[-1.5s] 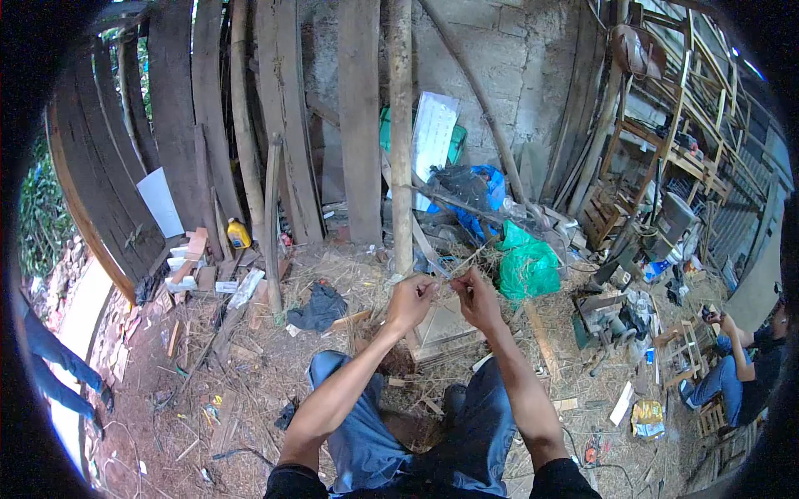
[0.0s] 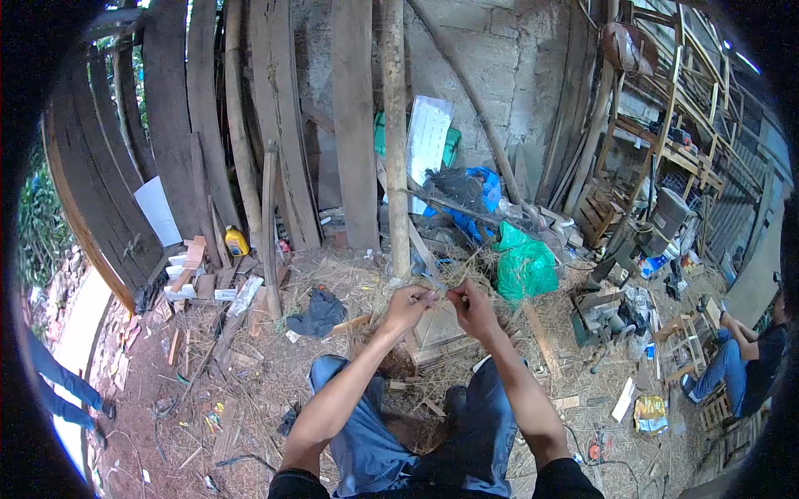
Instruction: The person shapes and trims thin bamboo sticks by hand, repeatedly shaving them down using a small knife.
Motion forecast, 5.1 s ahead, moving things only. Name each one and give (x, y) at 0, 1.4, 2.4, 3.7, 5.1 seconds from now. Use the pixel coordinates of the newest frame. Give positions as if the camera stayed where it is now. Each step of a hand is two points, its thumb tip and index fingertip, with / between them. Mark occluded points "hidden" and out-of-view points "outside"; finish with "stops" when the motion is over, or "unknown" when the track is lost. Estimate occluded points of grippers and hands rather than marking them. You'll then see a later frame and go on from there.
small knife with dark handle: (449, 291) (482, 283) (499, 276) (513, 277) (537, 278)
thin bamboo stick: (459, 274) (459, 283) (464, 282) (449, 281) (433, 285)
left hand: (433, 294)/(435, 297) (428, 303)/(431, 302) (438, 304)/(435, 302) (424, 293)/(424, 291) (406, 298)/(404, 295)
right hand: (452, 295)/(458, 293) (480, 285)/(482, 282) (496, 280)/(499, 278) (508, 270)/(505, 276) (533, 268)/(526, 266)

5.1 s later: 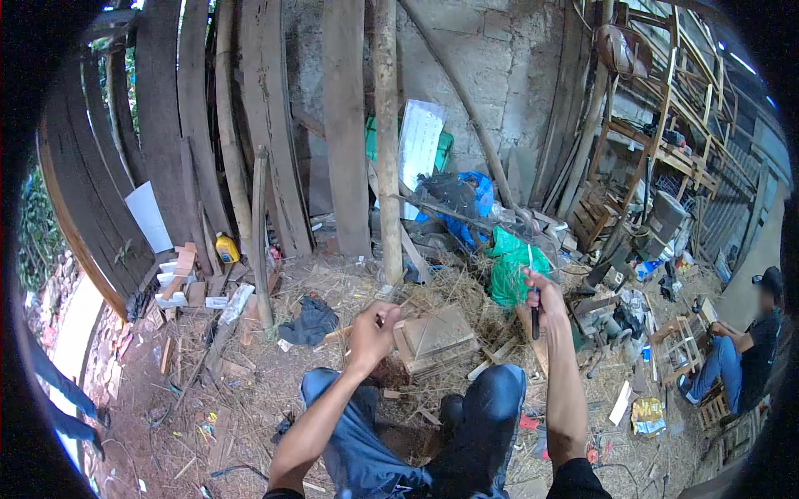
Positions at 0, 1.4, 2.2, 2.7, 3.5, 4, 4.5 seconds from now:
small knife with dark handle: (533, 287) (468, 278) (446, 295) (453, 262) (462, 270) (508, 271) (461, 272)
thin bamboo stick: (427, 297) (430, 280) (421, 256) (457, 243) (470, 265) (460, 248) (460, 248)
left hand: (399, 311)/(396, 307) (414, 295)/(414, 289) (420, 259)/(421, 253) (439, 259)/(441, 260) (445, 276)/(444, 277) (432, 271)/(433, 273) (439, 270)/(439, 266)
right hand: (529, 277)/(522, 274) (466, 265)/(461, 260) (450, 303)/(446, 301) (453, 259)/(450, 251) (464, 271)/(465, 277) (509, 264)/(502, 268) (463, 274)/(463, 275)

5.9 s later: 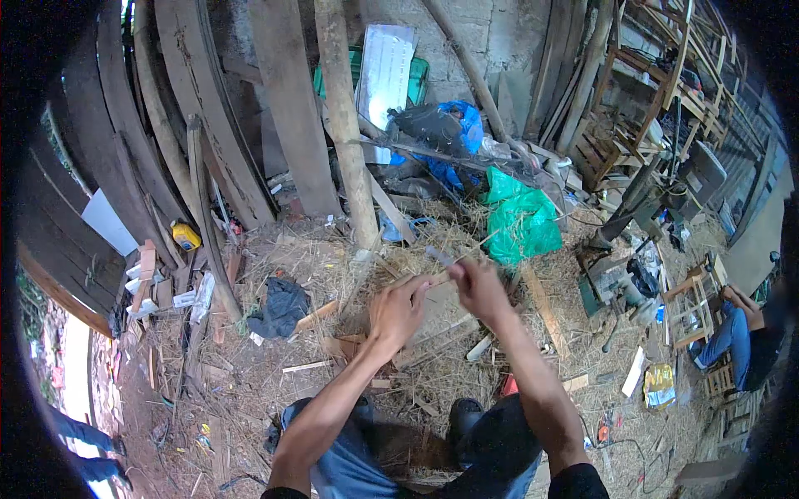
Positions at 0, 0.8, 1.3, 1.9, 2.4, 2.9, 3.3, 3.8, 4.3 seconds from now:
small knife with dark handle: (452, 266) (478, 257) (442, 275) (463, 256) (456, 262) (456, 283) (440, 337) (485, 288) (453, 315)
thin bamboo stick: (461, 259) (412, 256) (420, 256) (428, 266) (431, 264) (420, 277) (429, 336) (403, 345) (426, 337)
left hand: (423, 286)/(427, 280) (375, 287)/(379, 282) (388, 287)/(392, 279) (401, 294)/(406, 291) (404, 292)/(409, 292) (397, 318)/(402, 300) (417, 339)/(429, 324) (409, 355)/(421, 327) (427, 332)/(437, 307)
right hand: (455, 269)/(459, 270) (477, 262)/(474, 251) (436, 282)/(446, 272) (465, 263)/(471, 263) (467, 264)/(472, 266) (461, 295)/(468, 294) (448, 346)/(462, 339) (493, 292)/(501, 297) (463, 321)/(474, 318)

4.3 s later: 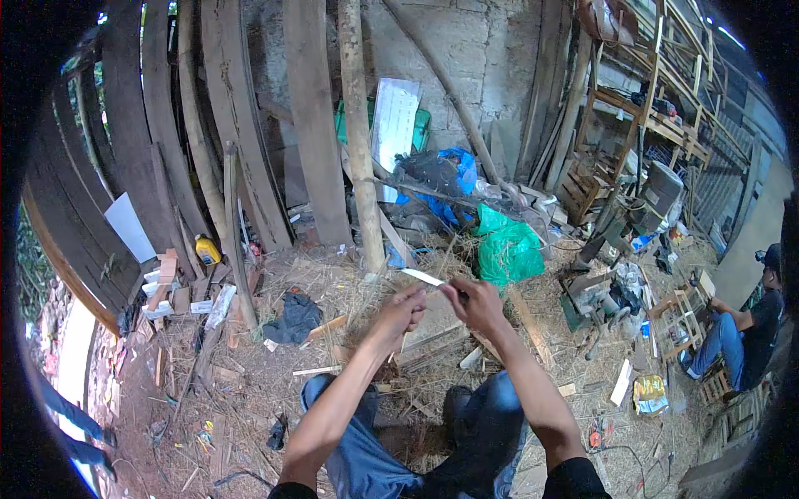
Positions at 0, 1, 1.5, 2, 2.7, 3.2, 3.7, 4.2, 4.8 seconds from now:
small knife with dark handle: (441, 284) (441, 284) (496, 268) (433, 286) (437, 283) (437, 293) (476, 272) (478, 263) (465, 267)
left hand: (423, 294)/(430, 282) (425, 291)/(429, 284) (415, 302)/(422, 290) (419, 298)/(424, 288) (421, 296)/(428, 286) (413, 297)/(422, 288) (412, 302)/(421, 290) stops
right hand: (447, 287)/(455, 288) (447, 286)/(455, 290) (496, 264)/(500, 276) (439, 289)/(447, 292) (441, 287)/(450, 292) (445, 288)/(453, 295) (473, 269)/(477, 277) (478, 263)/(480, 267) (467, 267)/(467, 270)

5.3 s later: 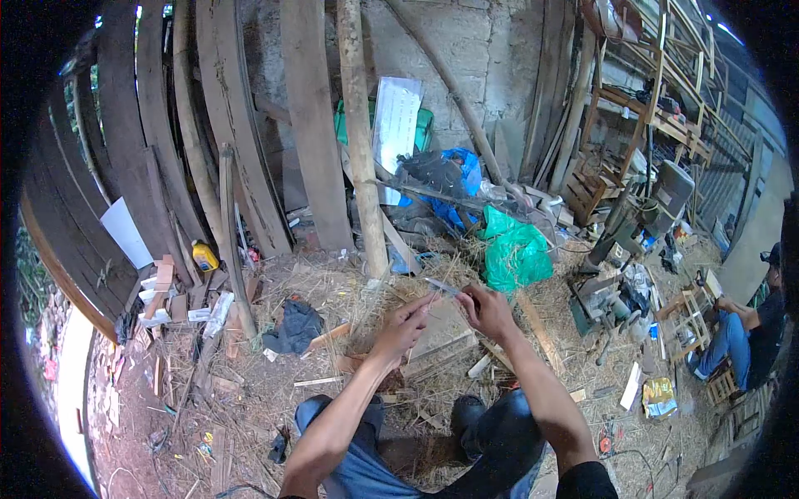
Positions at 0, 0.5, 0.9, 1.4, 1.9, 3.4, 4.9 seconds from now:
small knife with dark handle: (457, 293) (474, 293) (496, 278) (500, 282) (490, 272) (498, 284) (475, 323)
thin bamboo stick: (431, 303) (432, 302) (438, 310) (436, 308) (445, 314) (460, 298) (474, 254)
left hand: (427, 312)/(433, 297) (424, 309)/(429, 303) (427, 318)/(431, 319) (426, 315)/(430, 313) (432, 322)/(434, 325) (442, 316)/(444, 317) (457, 295)/(455, 295)
right hand: (464, 295)/(466, 296) (471, 294)/(476, 300) (497, 278)/(499, 286) (496, 282)/(498, 295) (494, 275)/(496, 287) (497, 283)/(494, 280) (462, 294)/(461, 296)

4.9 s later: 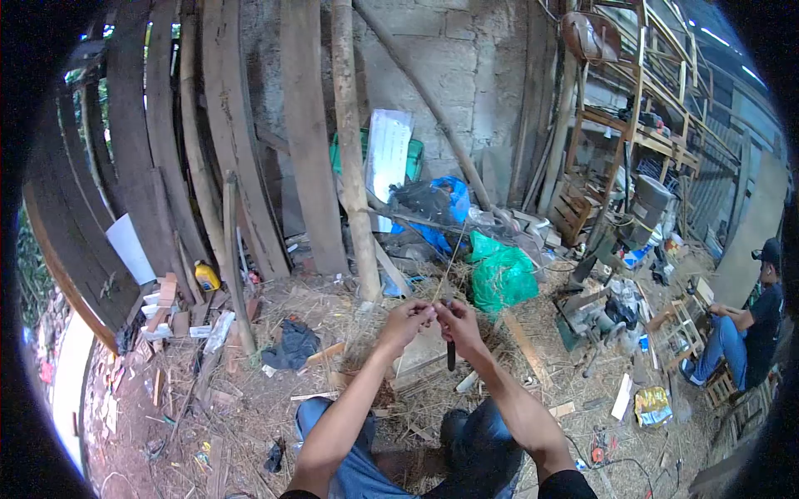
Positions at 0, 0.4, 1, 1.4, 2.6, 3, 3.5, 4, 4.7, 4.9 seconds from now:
small knife with dark handle: (449, 332) (456, 309) (450, 307) (432, 322) (471, 298) (436, 314) (447, 316) (456, 312) (490, 306) (462, 315)
thin bamboo stick: (447, 272) (419, 287) (409, 327) (433, 281) (430, 286) (426, 283) (448, 289) (460, 289) (448, 308) (450, 303)
left hand: (432, 308)/(432, 308) (421, 287)/(418, 280) (383, 330)/(386, 327) (414, 330)/(417, 326) (419, 330)/(419, 327) (416, 324)/(417, 323) (432, 329)/(436, 333) (442, 328)/(446, 333) (421, 347)/(424, 351) (423, 348)/(426, 352)
right hand: (437, 307)/(436, 309) (444, 314)/(447, 313) (446, 313)/(453, 308) (432, 321)/(435, 325) (472, 296)/(471, 291) (438, 321)/(438, 310) (453, 316)/(453, 314) (463, 312)/(464, 311) (492, 305)/(496, 310) (466, 320)/(468, 320)

